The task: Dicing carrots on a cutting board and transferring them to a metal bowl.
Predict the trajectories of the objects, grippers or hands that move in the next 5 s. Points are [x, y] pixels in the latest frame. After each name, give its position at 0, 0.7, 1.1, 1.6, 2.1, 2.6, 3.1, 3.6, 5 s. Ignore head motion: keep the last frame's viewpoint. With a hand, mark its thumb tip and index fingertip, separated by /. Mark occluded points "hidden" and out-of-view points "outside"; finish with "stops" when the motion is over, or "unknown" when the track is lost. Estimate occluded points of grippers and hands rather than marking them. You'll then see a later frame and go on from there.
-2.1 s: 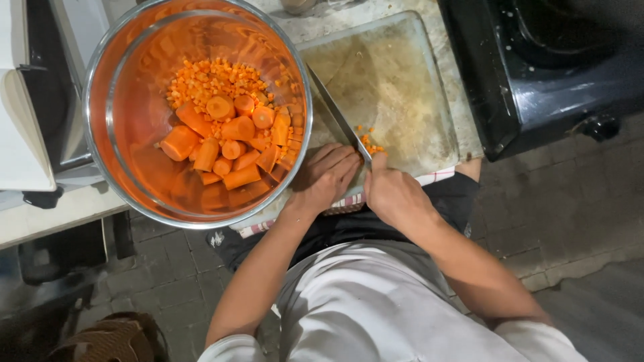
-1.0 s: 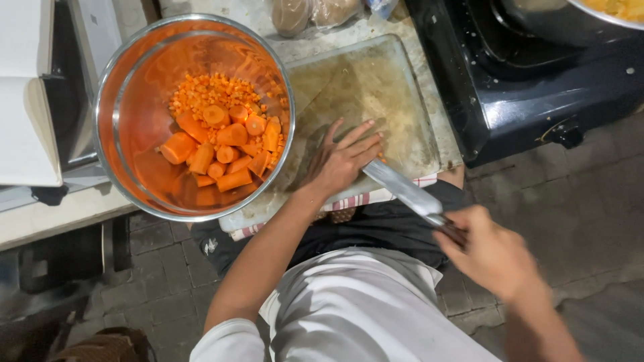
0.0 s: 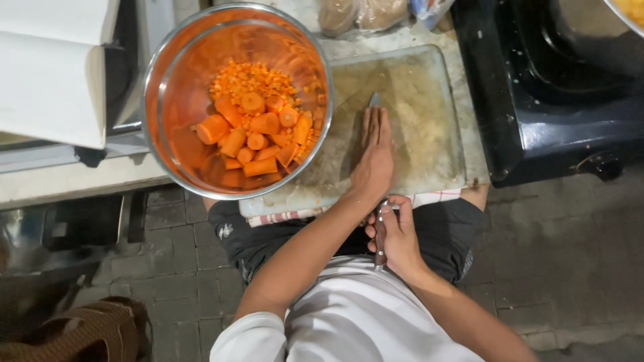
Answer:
kitchen knife: [380, 206] [310, 189] [462, 154] [415, 166] [433, 153] [433, 162] [424, 164] [435, 161] [392, 175]
small pile of diced carrot: [336, 119] [230, 58] hidden hidden hidden hidden hidden hidden hidden
thick carrot piece: [253, 103] [253, 103] [253, 103] [253, 103] [246, 102] [240, 102] [222, 92] [396, 182] [393, 150]
left hand: [390, 142]/[382, 113] [184, 18]/outside [282, 143]/[267, 129] [378, 326]/[372, 307] [246, 113]/[250, 102] [238, 114]/[219, 99] [215, 107]/[203, 102] [385, 191]/[383, 167] [389, 167]/[395, 157]
right hand: [385, 209]/[384, 199] [339, 260]/[343, 231] [451, 228]/[467, 215] [420, 238]/[431, 220] [430, 227]/[441, 213] [431, 224]/[441, 210] [426, 226]/[434, 210] [441, 214]/[445, 194] [419, 227]/[429, 230]

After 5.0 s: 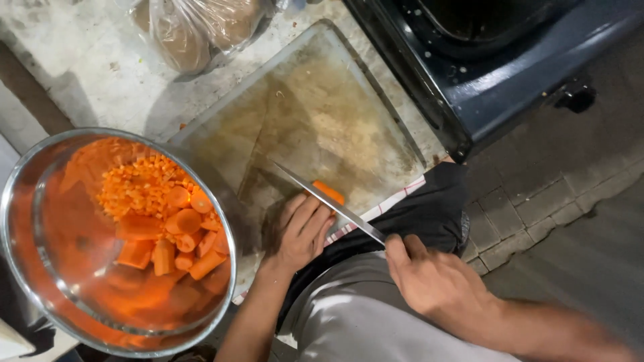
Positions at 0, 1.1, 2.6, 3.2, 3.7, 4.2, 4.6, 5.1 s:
kitchen knife: [340, 209] [316, 187] [317, 185] [328, 215] [319, 200] [319, 188] [330, 222] [320, 205]
thick carrot piece: [324, 196] [321, 227] [311, 234] [318, 226] [306, 206] [315, 245] [318, 243] [310, 223]
left hand: [329, 219]/[330, 202] [332, 226]/[330, 214] [329, 225]/[325, 216] [332, 219]/[327, 212] [325, 214]/[322, 210] [331, 230]/[325, 223] stops
right hand: [391, 258]/[402, 256] [357, 230]/[367, 227] [356, 229]/[366, 225] [384, 264]/[389, 262] [374, 242]/[380, 244] [359, 236]/[368, 230] [379, 266]/[382, 260] [376, 256]/[377, 253]

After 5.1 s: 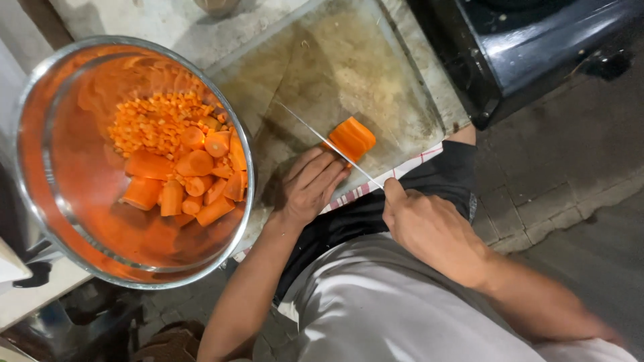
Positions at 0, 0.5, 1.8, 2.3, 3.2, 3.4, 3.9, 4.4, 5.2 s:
kitchen knife: [342, 155] [333, 153] [352, 166] [348, 159] [329, 151] [335, 154] [353, 151] [347, 145] [330, 158]
left hand: [349, 170]/[348, 166] [346, 168]/[343, 164] [344, 178]/[343, 170] [341, 170]/[342, 165] [341, 169]/[339, 165] [339, 174]/[339, 170] [340, 172]/[341, 165] [340, 168]/[341, 161] [333, 173]/[337, 173]
right hand: [395, 209]/[396, 208] [376, 194]/[384, 198] [403, 216]/[403, 213] [406, 209]/[404, 208] [373, 196]/[379, 192] [377, 200]/[382, 196] [395, 195]/[401, 193] [389, 184]/[389, 181] [382, 208]/[387, 210]

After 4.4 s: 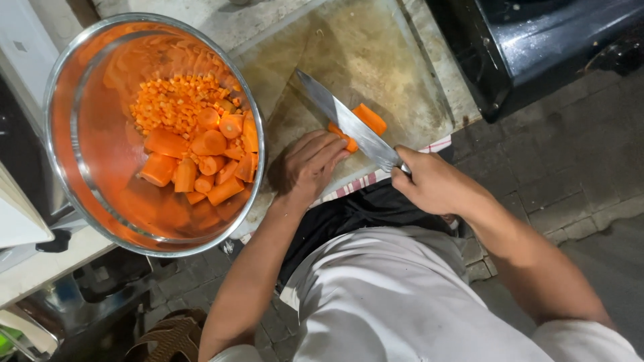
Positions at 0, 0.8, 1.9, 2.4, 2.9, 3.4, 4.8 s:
kitchen knife: [356, 131] [338, 142] [390, 136] [392, 135] [391, 145] [402, 136] [370, 155]
thick carrot piece: [343, 138] [343, 134] [345, 142] [343, 135] [340, 130] [330, 145] [342, 150]
stack of carrot slices: [369, 120] [369, 120] [369, 120] [369, 120] [362, 126] [398, 95] [391, 100]
left hand: [348, 151]/[349, 143] [340, 153]/[344, 153] [365, 166]/[325, 134] [363, 153]/[323, 108] [354, 147]/[324, 99] [340, 170]/[317, 117] [356, 173]/[345, 154]
right hand: [395, 170]/[396, 169] [386, 193]/[391, 195] [420, 179]/[429, 184] [425, 180]/[435, 187] [422, 191]/[431, 196] [426, 188]/[435, 186] [409, 211]/[415, 211]

